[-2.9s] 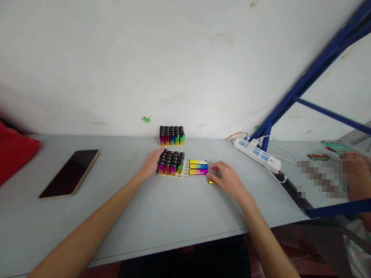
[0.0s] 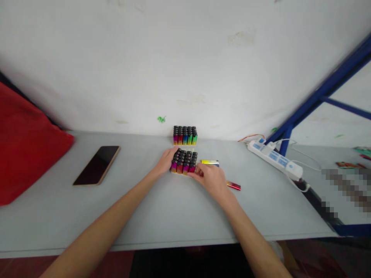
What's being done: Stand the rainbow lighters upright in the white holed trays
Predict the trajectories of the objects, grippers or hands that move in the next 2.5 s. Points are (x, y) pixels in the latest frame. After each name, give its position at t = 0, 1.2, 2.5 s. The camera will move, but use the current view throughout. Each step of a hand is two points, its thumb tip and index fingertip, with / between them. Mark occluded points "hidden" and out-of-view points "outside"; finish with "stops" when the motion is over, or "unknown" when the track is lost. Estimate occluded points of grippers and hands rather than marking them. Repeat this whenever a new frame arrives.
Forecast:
blue and yellow lighter: hidden (216, 165) (209, 158)
right hand: (189, 173)/(197, 175) (220, 165)/(218, 154) (204, 156)/(205, 164)

